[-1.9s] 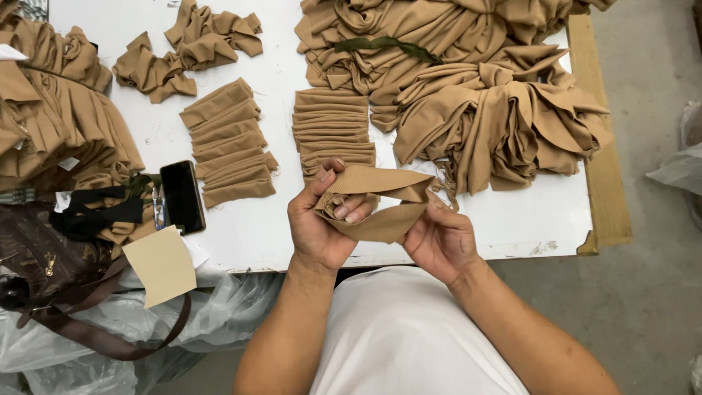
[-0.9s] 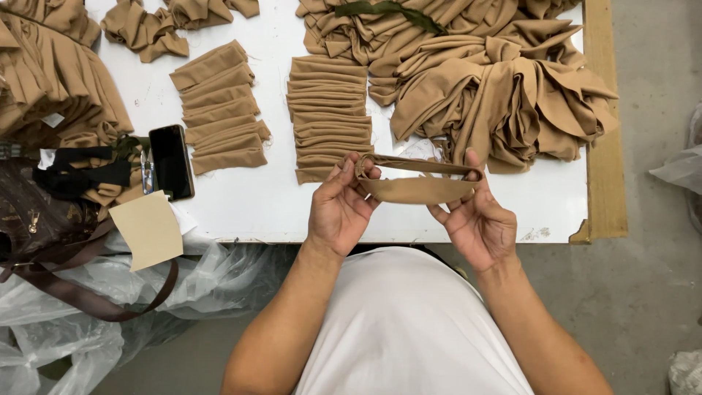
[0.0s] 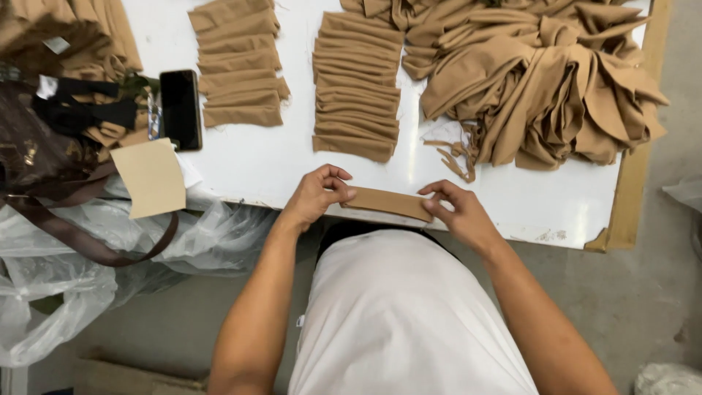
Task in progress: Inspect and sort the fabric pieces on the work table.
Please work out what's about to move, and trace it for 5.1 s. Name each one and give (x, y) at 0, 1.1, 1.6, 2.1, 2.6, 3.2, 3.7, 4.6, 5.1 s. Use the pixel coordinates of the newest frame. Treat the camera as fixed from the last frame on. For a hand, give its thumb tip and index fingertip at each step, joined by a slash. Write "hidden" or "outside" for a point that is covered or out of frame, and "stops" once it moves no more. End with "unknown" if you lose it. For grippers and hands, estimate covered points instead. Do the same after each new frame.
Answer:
tan fabric band: (387, 203) (379, 201) (348, 151) (362, 149) (328, 140) (312, 110) (307, 103) (317, 100) (317, 100)
thick row of folded tan bands: (356, 88) (356, 88) (356, 88) (352, 74) (343, 72) (319, 43) (317, 38) stops
loose row of folded tan bands: (239, 60) (239, 60) (239, 60) (239, 60) (239, 60) (234, 58) (229, 55) (225, 49) (219, 41)
left hand: (353, 197)/(349, 179) (345, 197)/(345, 179) (313, 148)/(317, 134) (366, 123)/(365, 93) (367, 43)/(357, 9) (269, 15)/outside (250, 32)/(239, 11) (250, 88)/(226, 64) (205, 133)/(174, 113)
right hand: (423, 208)/(421, 193) (414, 206)/(409, 195) (380, 160)/(381, 146) (381, 156)/(379, 121) (335, 142)/(337, 103) (316, 109)/(321, 72) (313, 103)/(314, 66) (344, 135)/(354, 93) (374, 152)/(390, 119)

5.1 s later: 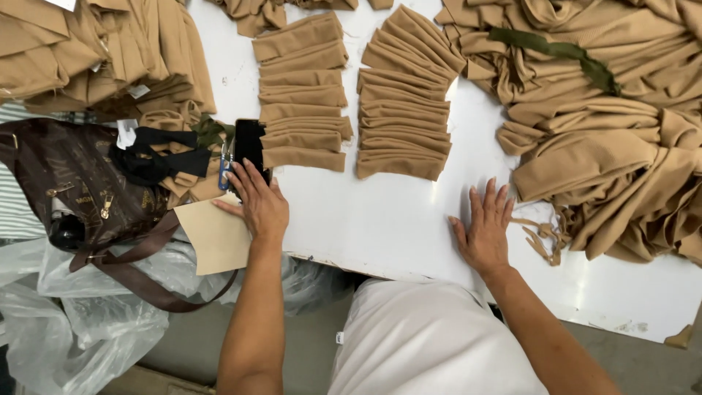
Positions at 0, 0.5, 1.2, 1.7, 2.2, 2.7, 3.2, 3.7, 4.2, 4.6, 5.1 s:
tan fabric band: hidden hidden hidden hidden hidden outside (417, 52) (511, 218) (498, 244) (506, 248) (540, 269)
black smartphone: (251, 156) (237, 164) (242, 167) stops
left hand: (274, 181)/(246, 162) (254, 189)/(229, 170) (468, 83)/(465, 47) (457, 60)/(444, 27) (433, 57)/(420, 32) outside (383, 43)/(398, 30) (472, 212)/(465, 216) (441, 245)/(441, 239) (486, 232)/(491, 231) (485, 260)/(483, 249)
right hand: (451, 220)/(473, 189) (453, 219)/(471, 191) (460, 221)/(474, 194) (456, 218)/(473, 191) (421, 193)/(456, 156) (431, 193)/(452, 160) (519, 182)/(492, 159) (545, 267)/(559, 270) (529, 297)/(529, 290) (509, 270)/(517, 272) (573, 279)/(567, 275)

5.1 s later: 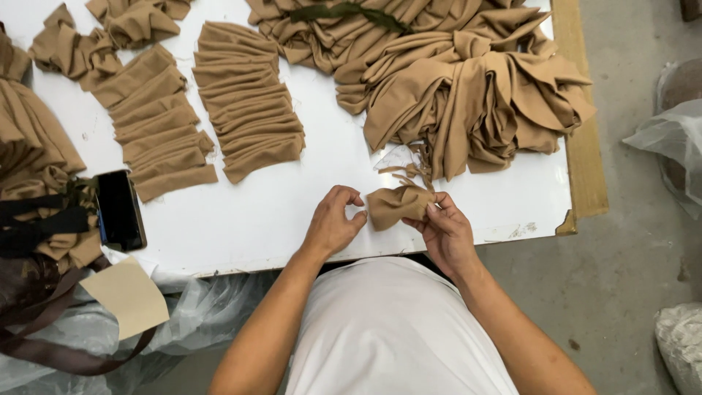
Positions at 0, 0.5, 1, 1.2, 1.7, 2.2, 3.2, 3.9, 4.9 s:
tan fabric band: (397, 204) (478, 247) (492, 227) (513, 252) (495, 266) (507, 232) (471, 224) (420, 219) (425, 263)
left hand: (362, 216)/(359, 206) (441, 247)/(452, 218) (453, 185)/(446, 181) (457, 218)/(465, 212) (459, 237)/(449, 236) (437, 228)/(431, 221) (417, 251)/(407, 228) (394, 229)/(367, 189) (377, 291)/(382, 294)
right hand: (431, 204)/(428, 202) (511, 241)/(507, 207) (508, 257)/(522, 241) (560, 269)/(574, 253) (549, 268)/(541, 242) (567, 213)/(575, 197) (527, 191)/(534, 180) (465, 209)/(466, 197) (459, 236)/(467, 245)

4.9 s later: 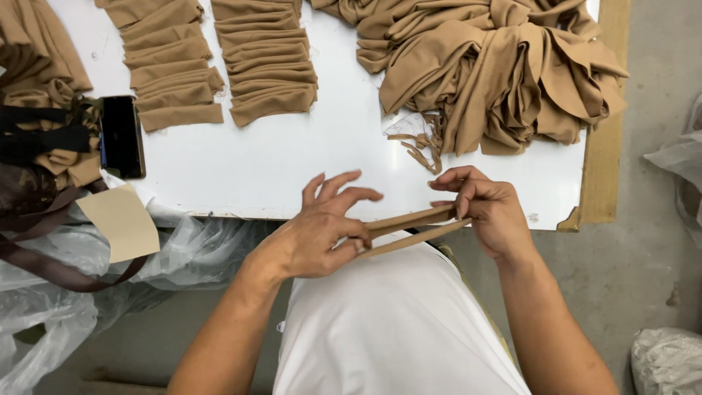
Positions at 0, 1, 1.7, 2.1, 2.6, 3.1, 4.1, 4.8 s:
tan fabric band: (415, 228) (376, 196) (285, 120) (286, 121) (289, 126) (223, 142) (192, 120) (184, 122)
left hand: (362, 248)/(367, 252) (310, 204)/(302, 204) (244, 126)/(239, 113) (250, 120)/(241, 111) (250, 134)/(223, 114) (178, 143)/(165, 135) (197, 118)/(179, 98) (248, 117)/(241, 107)
right hand: (454, 211)/(460, 219) (445, 182)/(448, 193) (311, 121)/(319, 107) (308, 106)/(319, 91) (318, 124)/(334, 106) (248, 139)/(256, 128) (296, 129)/(297, 90) (322, 125)/(319, 100)

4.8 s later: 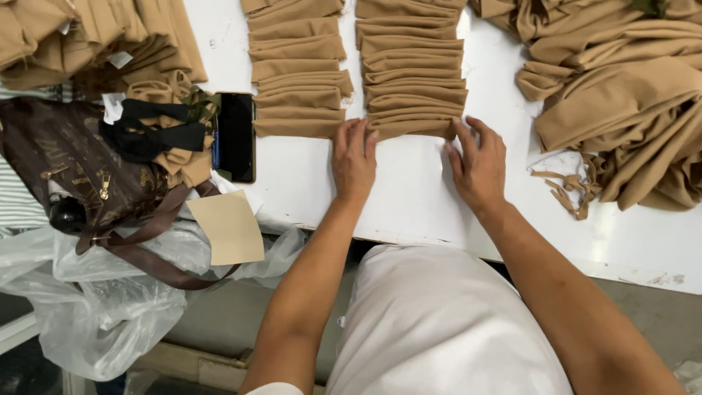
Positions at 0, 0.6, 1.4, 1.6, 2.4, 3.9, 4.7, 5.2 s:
tan fabric band: hidden hidden outside outside (505, 118) (673, 247) (619, 211) (564, 214)
left hand: (374, 133)/(367, 121) (367, 114)/(355, 104) outside outside (481, 55)/(509, 51) (549, 227)/(532, 239) (518, 202)/(522, 215) (540, 230)/(543, 226)
right hand: (448, 147)/(454, 121) (462, 133)/(477, 110) (468, 148)/(470, 132) (467, 150)/(468, 135) (603, 198)/(581, 141) outside (673, 198)/(666, 174) (603, 183)/(605, 183)

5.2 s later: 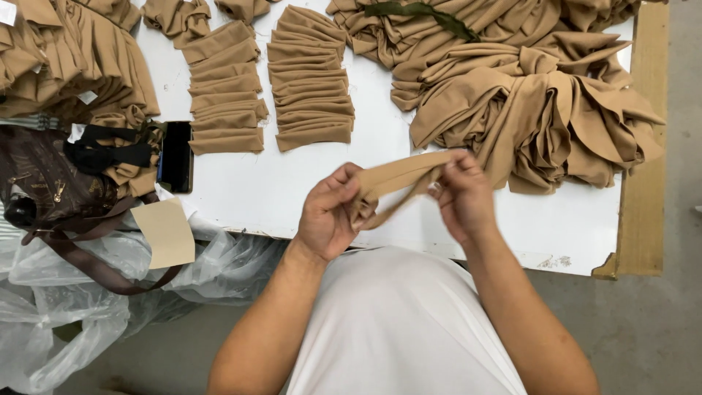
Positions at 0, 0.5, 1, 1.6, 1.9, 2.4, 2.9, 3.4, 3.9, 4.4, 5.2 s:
tan fabric band: (400, 181) (386, 203) (390, 191) (375, 186) (344, 211) (336, 221) (329, 215) (324, 200) (333, 197) (336, 193) (318, 147)
left hand: (356, 182)/(362, 181) (331, 165)/(335, 166) (326, 174)/(323, 166) (310, 170)/(306, 177) (305, 192)/(296, 185) (281, 219)/(283, 195) (274, 216)/(286, 199) (293, 197)/(293, 183) (300, 197)/(305, 180) (306, 192)/(302, 178) (288, 145)/(284, 137)
right hand: (447, 162)/(446, 161) (414, 213)/(402, 210) (448, 193)/(434, 167) (440, 180)/(431, 166) (399, 211)/(394, 183) (400, 218)/(387, 188) (383, 224)/(386, 165) (360, 212)/(361, 201) (369, 208)/(368, 202) (370, 199)/(379, 179) (348, 149)/(363, 136)

